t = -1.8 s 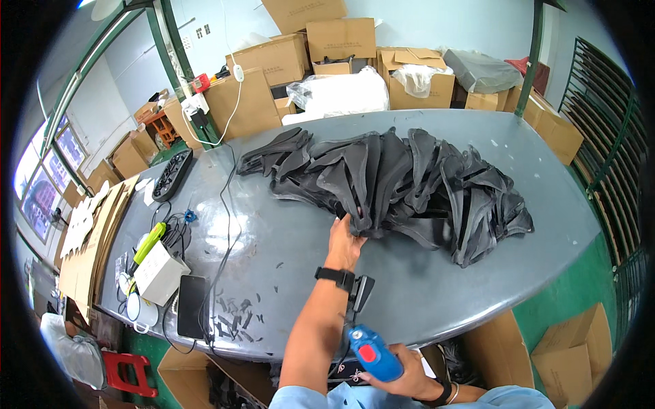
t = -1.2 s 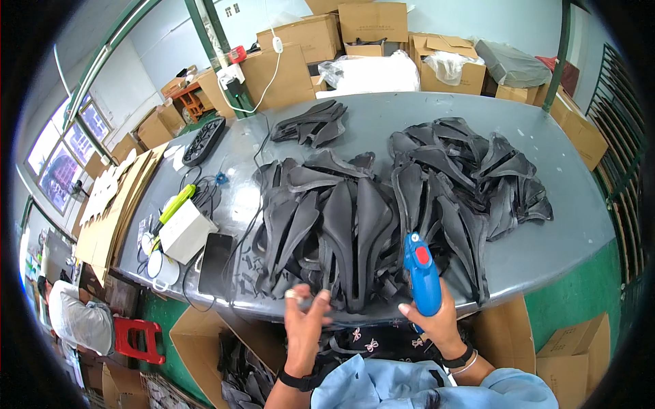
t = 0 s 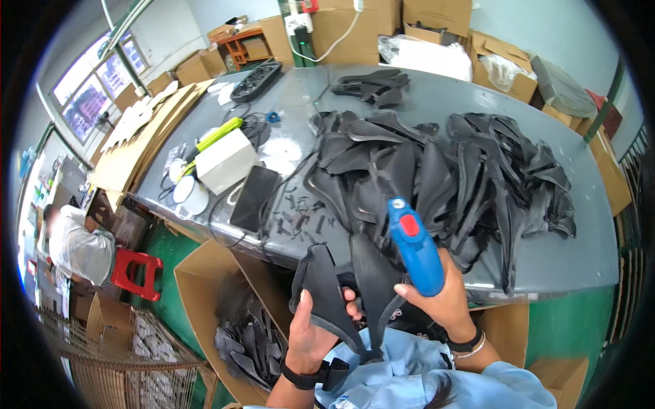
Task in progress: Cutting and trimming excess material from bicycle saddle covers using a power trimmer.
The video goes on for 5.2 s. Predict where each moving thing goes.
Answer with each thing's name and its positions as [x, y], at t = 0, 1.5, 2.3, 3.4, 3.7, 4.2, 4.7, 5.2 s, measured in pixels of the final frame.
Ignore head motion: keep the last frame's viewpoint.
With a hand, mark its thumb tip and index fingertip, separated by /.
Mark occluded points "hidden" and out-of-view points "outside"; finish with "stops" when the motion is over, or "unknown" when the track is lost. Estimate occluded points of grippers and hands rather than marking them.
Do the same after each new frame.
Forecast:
blue power trimmer: [416, 247] [389, 220] [336, 317] [345, 318] [346, 318] [345, 318] [344, 323] [342, 328]
black saddle cover: [346, 291] [344, 299] [243, 334] [230, 327] [231, 328] [232, 323] [237, 287] [274, 309]
left hand: [297, 290]/[341, 282] [389, 372]/[377, 337] [239, 334]/[233, 289] [260, 306]/[261, 286] [252, 308]/[249, 286] [277, 303]/[267, 286] [295, 307]/[297, 288] [332, 295]/[327, 281]
right hand: [397, 292]/[421, 259] [369, 281]/[388, 247] [341, 354]/[359, 317] [369, 345]/[368, 313] [368, 345]/[368, 314] [366, 347]/[368, 318] [368, 347]/[366, 319] [362, 362]/[358, 324]

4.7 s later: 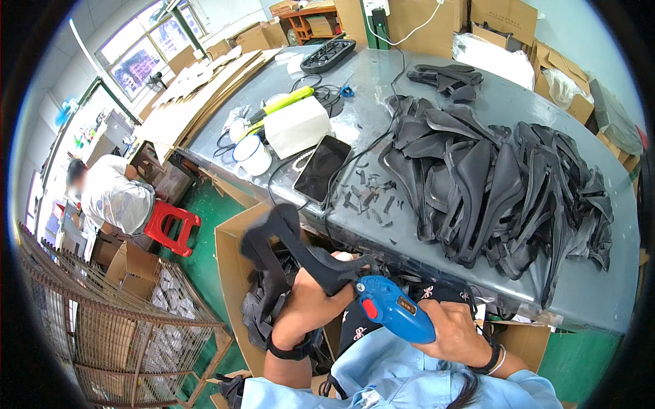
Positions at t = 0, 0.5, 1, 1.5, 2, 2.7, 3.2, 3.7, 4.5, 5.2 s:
blue power trimmer: [395, 309] [396, 313] [394, 306] [396, 300] [395, 303] [392, 314] [385, 314] [390, 307] [387, 306] [381, 318]
black saddle cover: [292, 256] [326, 284] [325, 274] [304, 322] [302, 326] [259, 304] [280, 288] [307, 290] [318, 305] [332, 305]
left hand: [350, 284]/[356, 265] [388, 277]/[387, 263] [354, 295]/[374, 259] [308, 274]/[300, 253] [333, 280]/[325, 258] [340, 293]/[350, 278] [358, 291]/[365, 271] [299, 274]/[278, 248] [326, 290]/[309, 264] [344, 301]/[366, 274]
right hand: [412, 337]/[419, 308] [406, 352]/[414, 311] [405, 343]/[413, 302] [403, 336]/[421, 303] [408, 334]/[417, 302] [418, 336]/[420, 312] [407, 342]/[412, 315] [407, 334]/[415, 307] [401, 338]/[411, 307] [404, 345]/[411, 314]

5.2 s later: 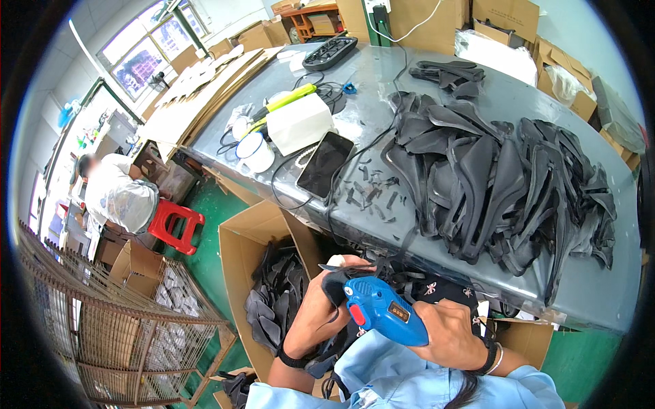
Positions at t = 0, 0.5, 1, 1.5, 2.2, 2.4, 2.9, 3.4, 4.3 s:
blue power trimmer: [385, 312] [435, 237] [404, 291] [396, 303] [407, 296] [407, 296] [411, 295] [443, 266] [398, 297]
black saddle cover: [336, 299] [368, 301] [306, 276] [294, 272] [261, 265] [274, 270] hidden hidden hidden
black saddle cover: [410, 172] [410, 172] [410, 172] [410, 172] [410, 172] [410, 172] [410, 172] [374, 172] [344, 246]
left hand: [347, 295]/[370, 267] [381, 309]/[405, 306] [309, 287]/[314, 271] [324, 290]/[320, 271] [261, 260]/[265, 259] [296, 265]/[299, 263] [405, 186]/[392, 181] [370, 202]/[371, 196] [322, 316]/[350, 257]
right hand: [407, 340]/[414, 308] [421, 288]/[438, 257] [415, 319]/[428, 292] [414, 328]/[421, 302] [413, 323]/[426, 299] [413, 322]/[427, 299] [417, 322]/[431, 297] [432, 298]/[458, 276] [396, 333]/[424, 302]

